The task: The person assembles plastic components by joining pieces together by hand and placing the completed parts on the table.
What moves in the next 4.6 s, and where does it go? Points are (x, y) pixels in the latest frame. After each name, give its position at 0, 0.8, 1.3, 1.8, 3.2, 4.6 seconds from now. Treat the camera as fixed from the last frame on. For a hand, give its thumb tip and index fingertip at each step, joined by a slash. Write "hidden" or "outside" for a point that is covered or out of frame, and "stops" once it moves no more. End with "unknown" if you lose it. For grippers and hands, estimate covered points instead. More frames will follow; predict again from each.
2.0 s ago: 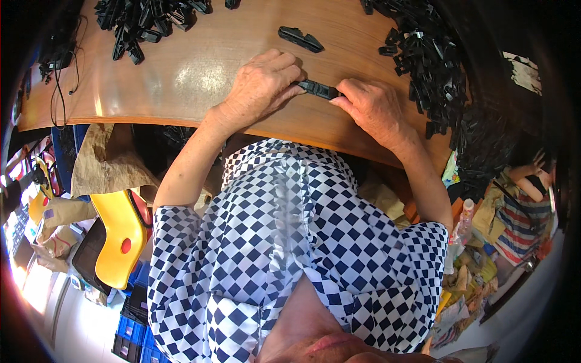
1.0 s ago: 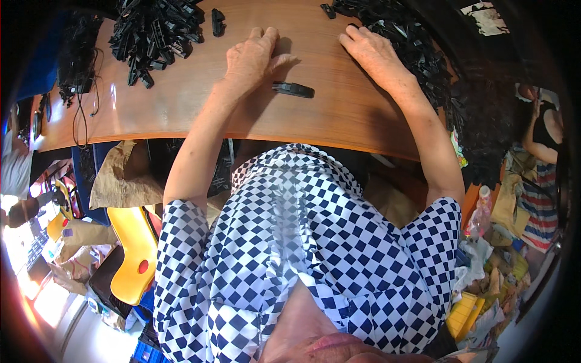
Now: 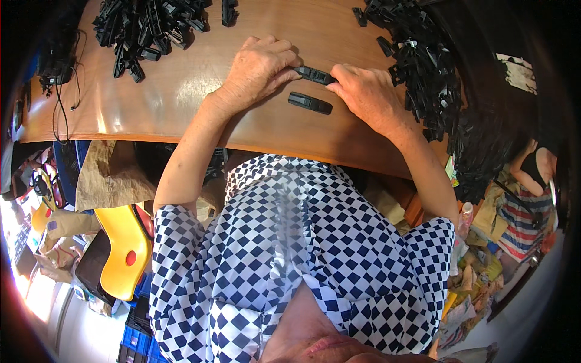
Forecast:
black plastic clip body: (314, 75) (312, 76) (308, 89) stops
black plastic clip body: (230, 11) (230, 11) (267, 13) (295, 17) (312, 45) (317, 80)
small black plastic insert: hidden hidden hidden (340, 26) (324, 47) hidden
left hand: (297, 76)/(295, 64) (295, 76)/(293, 64) (263, 22)/(259, 2) (278, 22)/(274, 8) (294, 46)/(294, 37) (275, 13)/(297, 0)
right hand: (330, 86)/(343, 82) (327, 87)/(341, 82) (341, 23)/(356, 17) (336, 28)/(335, 21) (316, 51)/(329, 48) (345, 56)/(355, 52)

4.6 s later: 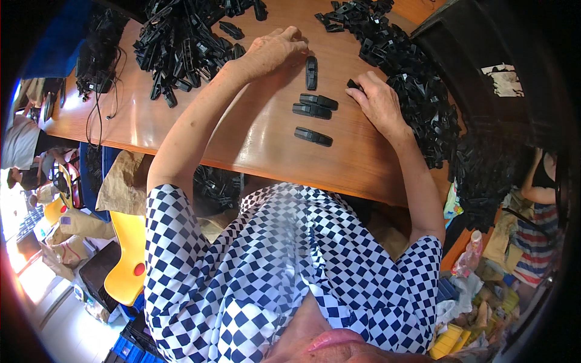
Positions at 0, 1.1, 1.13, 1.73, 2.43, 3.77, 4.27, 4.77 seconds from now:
black plastic clip body: (311, 73) (322, 79) (320, 78) (311, 74) stops
black plastic clip body: hidden hidden hidden hidden (303, 50) (313, 59) stops
black plastic clip body: hidden hidden hidden (268, 13) (268, 13) hidden (293, 32) (307, 43)
small black plastic insert: (354, 85) (340, 88) (336, 86) hidden hidden hidden hidden hidden
small black plastic insert: hidden hidden hidden hidden hidden hidden (331, 44) (345, 49)
left hand: (292, 53)/(310, 41) (315, 85)/(317, 74) (315, 85)/(317, 75) (235, 27)/(244, 17) (294, 54)/(293, 38) (281, 21)/(272, 11) (284, 35)/(283, 26) (298, 45)/(302, 32)
right hand: (350, 89)/(359, 85) (334, 93)/(346, 89) (331, 91)/(342, 88) (343, 34)/(336, 26) (355, 67)/(357, 61) (330, 35)/(328, 23) (332, 43)/(329, 37) (340, 47)/(341, 43)

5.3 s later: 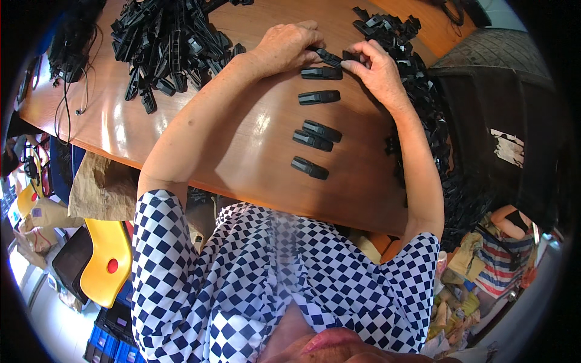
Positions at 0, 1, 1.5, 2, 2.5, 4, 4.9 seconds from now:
black plastic clip body: (310, 168) (310, 168) (301, 155) hidden hidden hidden hidden
black plastic clip body: (312, 141) (312, 141) (300, 138) hidden hidden hidden hidden
black plastic clip body: (322, 131) (322, 131) (303, 126) hidden hidden hidden hidden
black plastic clip body: (319, 97) (319, 97) (297, 106) hidden hidden hidden hidden
black plastic clip body: (321, 74) (321, 74) (302, 81) hidden hidden hidden hidden
black plastic clip body: (328, 58) (324, 47) (310, 61) hidden hidden hidden hidden
black plastic clip body: hidden hidden hidden hidden hidden (246, 84) (317, 125)
small black plastic insert: hidden hidden hidden hidden hidden (348, 116) (337, 135)
left hand: (314, 57)/(320, 44) (304, 72)/(301, 66) (297, 129)/(309, 138) (208, 132)/(207, 119) (176, 63)/(159, 50) (250, 98)/(240, 90) (300, 124)/(305, 113)
right hand: (344, 64)/(351, 51) (330, 48)/(337, 39) (315, 64)/(319, 48) (213, 129)/(210, 117) (358, 65)/(363, 51) (348, 117)/(351, 108) (334, 139)/(342, 134)

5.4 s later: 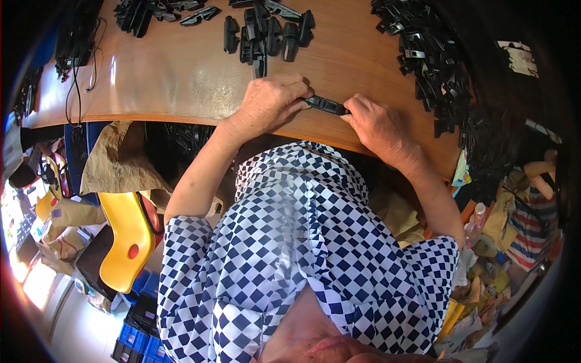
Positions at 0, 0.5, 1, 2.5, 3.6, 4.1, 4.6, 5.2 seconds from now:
black plastic clip body: (325, 105) (318, 98) (308, 106) stops
black plastic clip body: hidden hidden hidden (326, 39) (332, 51) (339, 66) (353, 69) (358, 75)
small black plastic insert: hidden hidden (397, 46) (351, 97) hidden hidden hidden hidden
small black plastic insert: hidden hidden hidden hidden (367, 58) (369, 67) (358, 77) hidden
left hand: (304, 105)/(307, 94) (293, 99)/(293, 87) (286, 50)/(272, 45) (314, 90)/(324, 76) (307, 62)/(316, 49) (316, 66)/(321, 50) (329, 74)/(330, 62) (278, 22)/(285, 10)
right hand: (343, 116)/(353, 112) (322, 103)/(332, 97) (400, 66)/(396, 62) (351, 104)/(358, 96) (367, 64)/(365, 57) (370, 74)/(373, 64) (354, 82)/(359, 75) (378, 44)/(368, 33)

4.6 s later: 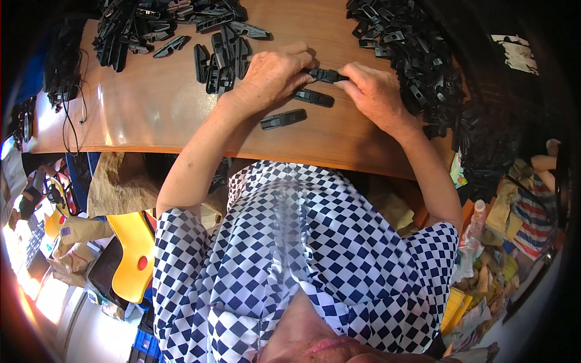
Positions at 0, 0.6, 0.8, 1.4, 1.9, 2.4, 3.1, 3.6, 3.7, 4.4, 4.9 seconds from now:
black plastic clip body: (283, 119) (283, 119) (283, 119) (283, 119) (283, 119) (283, 119) (240, 121) hidden hidden hidden hidden
black plastic clip body: (251, 31) (260, 31) (289, 15) (317, 53) (319, 59) (315, 63) hidden hidden hidden hidden hidden
black plastic clip body: hidden hidden hidden hidden hidden hidden hidden hidden hidden (235, 75) (254, 93)
small black plastic insert: hidden hidden (353, 51) (347, 54) (339, 61) hidden hidden hidden hidden hidden hidden
left hand: (309, 78)/(310, 65) (253, 30)/(259, 17) (286, 19)/(286, 6) (300, 47)/(302, 35) (307, 58)/(312, 47) (310, 63)/(314, 52) (254, 104)/(278, 108) (193, 143)/(201, 131) (183, 146)/(191, 137) (244, 77)/(235, 63) (241, 103)/(242, 88)
right hand: (337, 83)/(342, 75) (360, 39)/(348, 29) (351, 51)/(353, 39) (345, 61)/(352, 54) (338, 66)/(347, 61) (328, 71)/(339, 65) (265, 78)/(263, 59) (203, 150)/(192, 139) (206, 146)/(192, 133) (389, 97)/(393, 85) (402, 97)/(398, 93)

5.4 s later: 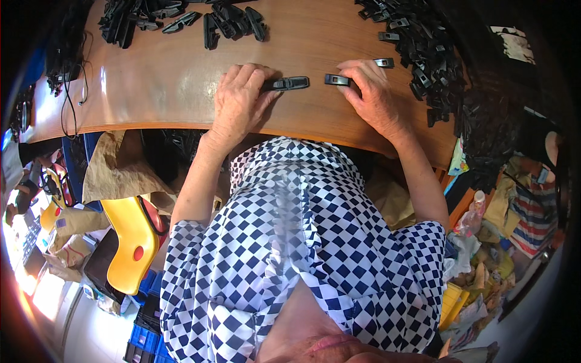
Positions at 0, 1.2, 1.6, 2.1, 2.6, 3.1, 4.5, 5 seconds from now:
black plastic clip body: (288, 83) (299, 94) stops
black plastic clip body: (257, 24) (257, 24) (273, 36) (299, 58) (317, 70) (318, 73) (312, 69) (312, 69)
black plastic clip body: hidden hidden hidden hidden hidden hidden (311, 48) (321, 57)
small black plastic insert: (384, 63) (384, 63) (376, 67) (364, 73) (337, 71) hidden hidden hidden
small black plastic insert: hidden hidden hidden hidden hidden hidden (362, 46) (337, 58)
left hand: (273, 92)/(275, 73) (277, 77)/(280, 64) (255, 25)/(266, 18) (288, 61)/(295, 47) (303, 74)/(303, 61) (310, 78)/(309, 67) (298, 57)/(306, 36) (302, 60)/(305, 48)
right hand: (341, 87)/(343, 74) (346, 81)/(342, 71) (371, 65)/(365, 48) (367, 74)/(373, 65) (340, 78)/(344, 69) (343, 78)/(350, 79) (359, 52)/(363, 42) (338, 64)/(350, 59)

